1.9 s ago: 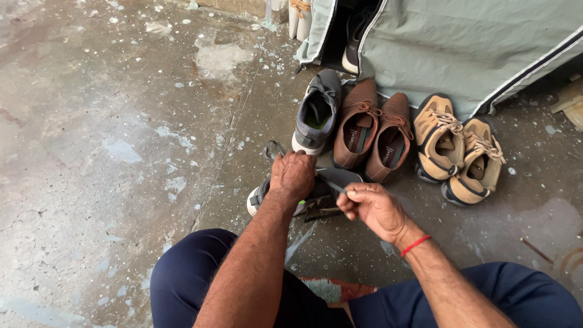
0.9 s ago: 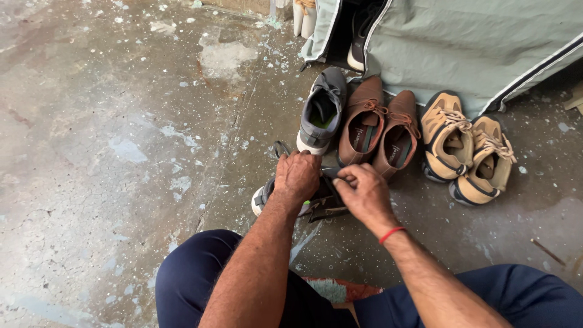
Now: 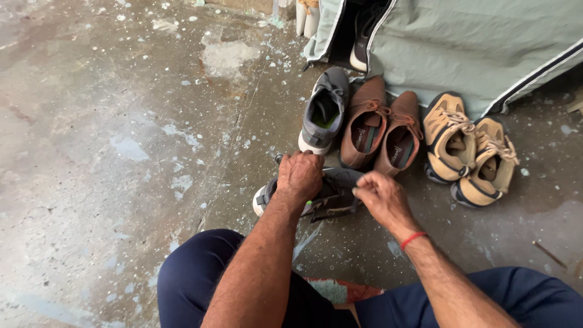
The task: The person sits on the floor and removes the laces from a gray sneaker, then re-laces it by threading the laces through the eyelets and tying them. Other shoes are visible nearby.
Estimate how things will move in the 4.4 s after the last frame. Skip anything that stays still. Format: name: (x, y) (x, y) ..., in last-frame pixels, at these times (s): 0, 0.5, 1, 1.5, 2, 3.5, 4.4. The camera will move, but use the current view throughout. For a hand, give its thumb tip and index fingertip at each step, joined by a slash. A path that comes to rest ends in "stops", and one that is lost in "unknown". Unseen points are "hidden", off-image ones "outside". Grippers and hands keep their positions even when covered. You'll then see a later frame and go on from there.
dark gray shoelace: (343, 187) (332, 179) (348, 186) (332, 180) (343, 185) (340, 181) (455, 185)
right hand: (357, 191)/(359, 189) (338, 186)/(340, 185) (368, 198)/(369, 203) (336, 188)/(342, 180) (355, 193)/(359, 196) (349, 183)/(352, 184) (501, 176)/(491, 175)

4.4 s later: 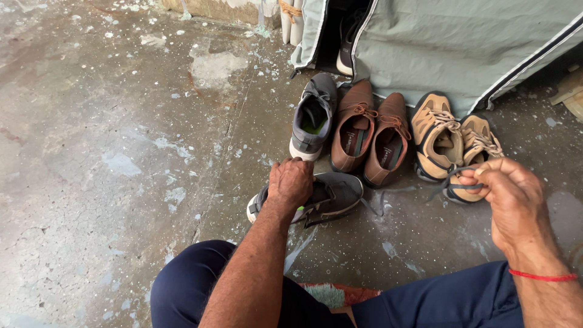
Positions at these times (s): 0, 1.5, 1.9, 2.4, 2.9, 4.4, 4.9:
dark gray shoelace: (442, 185) (332, 227) (331, 203) (332, 173) (281, 101) (315, 202) (320, 199)
left hand: (310, 177)/(307, 174) (330, 196)/(330, 186) (325, 182)/(327, 173) (328, 145)/(329, 142) (247, 74)/(250, 68) (307, 175)/(309, 168) (308, 185)/(304, 171)
right hand: (485, 174)/(475, 174) (342, 210)/(346, 201) (341, 206)/(344, 192) (341, 192)/(346, 195) (348, 172)/(351, 174) (335, 187)/(332, 193) (345, 177)/(342, 182)

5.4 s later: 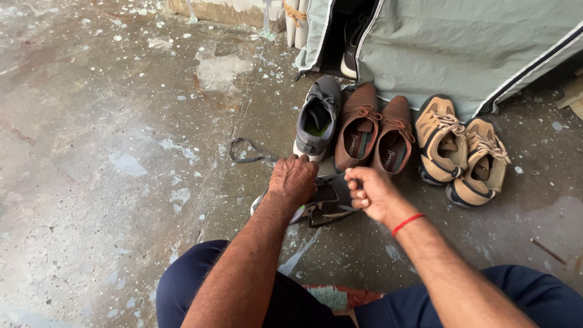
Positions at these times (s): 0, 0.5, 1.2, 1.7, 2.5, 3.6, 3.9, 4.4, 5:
dark gray shoelace: (332, 179) (352, 167) (353, 165) (336, 176) (373, 146) (349, 170) (355, 148) (351, 167) (358, 174)
left hand: (311, 191)/(307, 173) (312, 189)/(307, 173) (343, 202)/(331, 200) (333, 176)/(330, 176) (340, 212)/(341, 196) (316, 202)/(320, 196) (318, 200)/(322, 194) (346, 211)/(350, 199) (351, 213)/(349, 209)
right hand: (348, 171)/(351, 177) (371, 154)/(355, 155) (371, 135)/(352, 139) (333, 202)/(329, 198) (367, 148)/(360, 154) (361, 162)/(357, 170) (368, 136)/(360, 144) (358, 141)/(350, 149) (364, 142)/(355, 146)

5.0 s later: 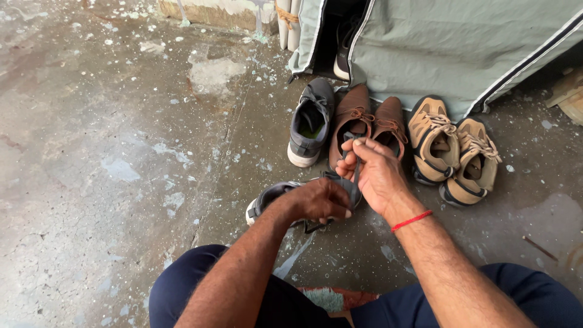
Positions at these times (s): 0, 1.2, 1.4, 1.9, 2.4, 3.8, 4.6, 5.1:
dark gray shoelace: (353, 175) (356, 157) (355, 147) (321, 180) (317, 187) (323, 196) (326, 184) (321, 194)
left hand: (347, 215)/(345, 211) (314, 209)/(315, 197) (311, 182)/(312, 181) (300, 184)/(305, 178) (305, 188)/(304, 183) (326, 180)/(334, 176) (312, 181)/(314, 181) (322, 173)/(321, 176)
right hand: (358, 143)/(349, 148) (385, 140)/(379, 149) (377, 123)/(367, 132) (331, 183)/(330, 179) (321, 198)/(322, 195) (327, 186)/(324, 186) (332, 167)/(326, 162) (325, 185)/(324, 181)

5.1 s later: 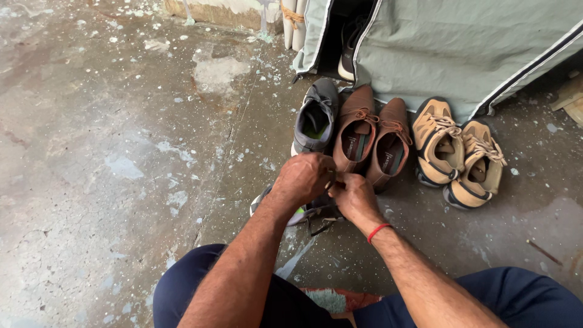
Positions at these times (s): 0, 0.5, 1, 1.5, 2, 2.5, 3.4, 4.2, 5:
dark gray shoelace: (327, 193) (342, 183) (332, 199) (331, 201) (364, 177) (328, 197) (336, 211) (332, 239) (333, 241)
left hand: (328, 173)/(327, 175) (316, 182)/(313, 183) (331, 176)/(336, 174) (309, 181)/(309, 185) (314, 185)/(310, 184) (326, 182)/(322, 180) (306, 181)/(305, 183) (304, 202)/(299, 188) (286, 217)/(288, 212)
right hand: (331, 185)/(329, 181) (345, 159)/(339, 161) (339, 182)/(336, 173) (335, 178)/(331, 174) (388, 138)/(380, 134) (347, 170)/(339, 158) (356, 170)/(351, 163) (313, 208)/(310, 203) (310, 207)/(320, 213)

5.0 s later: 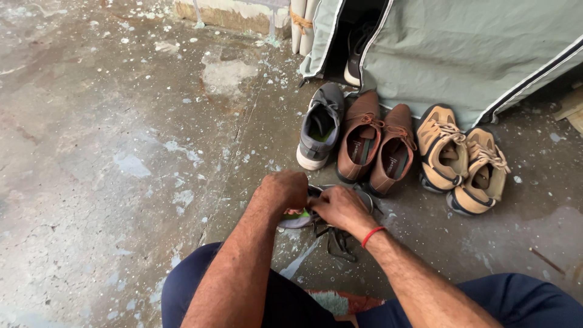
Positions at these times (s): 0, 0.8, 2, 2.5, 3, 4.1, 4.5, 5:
gray sneaker with white sole: (314, 205) (316, 202) (317, 203) (316, 202) (318, 199) (296, 191) (265, 174) (256, 127)
dark gray shoelace: (335, 237) (342, 231) (343, 236) (351, 230) (351, 228) (368, 192) (358, 188) (323, 183)
left hand: (290, 212)/(292, 207) (313, 217)/(316, 206) (318, 216)/(321, 212) (314, 223)/(322, 213) (325, 218)/(325, 200) (299, 183)/(300, 167) (263, 161)/(263, 152) (258, 123)/(258, 117)
right hand: (313, 203)/(323, 209) (343, 187)/(339, 191) (334, 205)/(333, 205) (358, 179)/(360, 180) (358, 216)/(374, 211) (376, 197)/(370, 194) (373, 187)/(365, 194) (336, 180)/(326, 186)

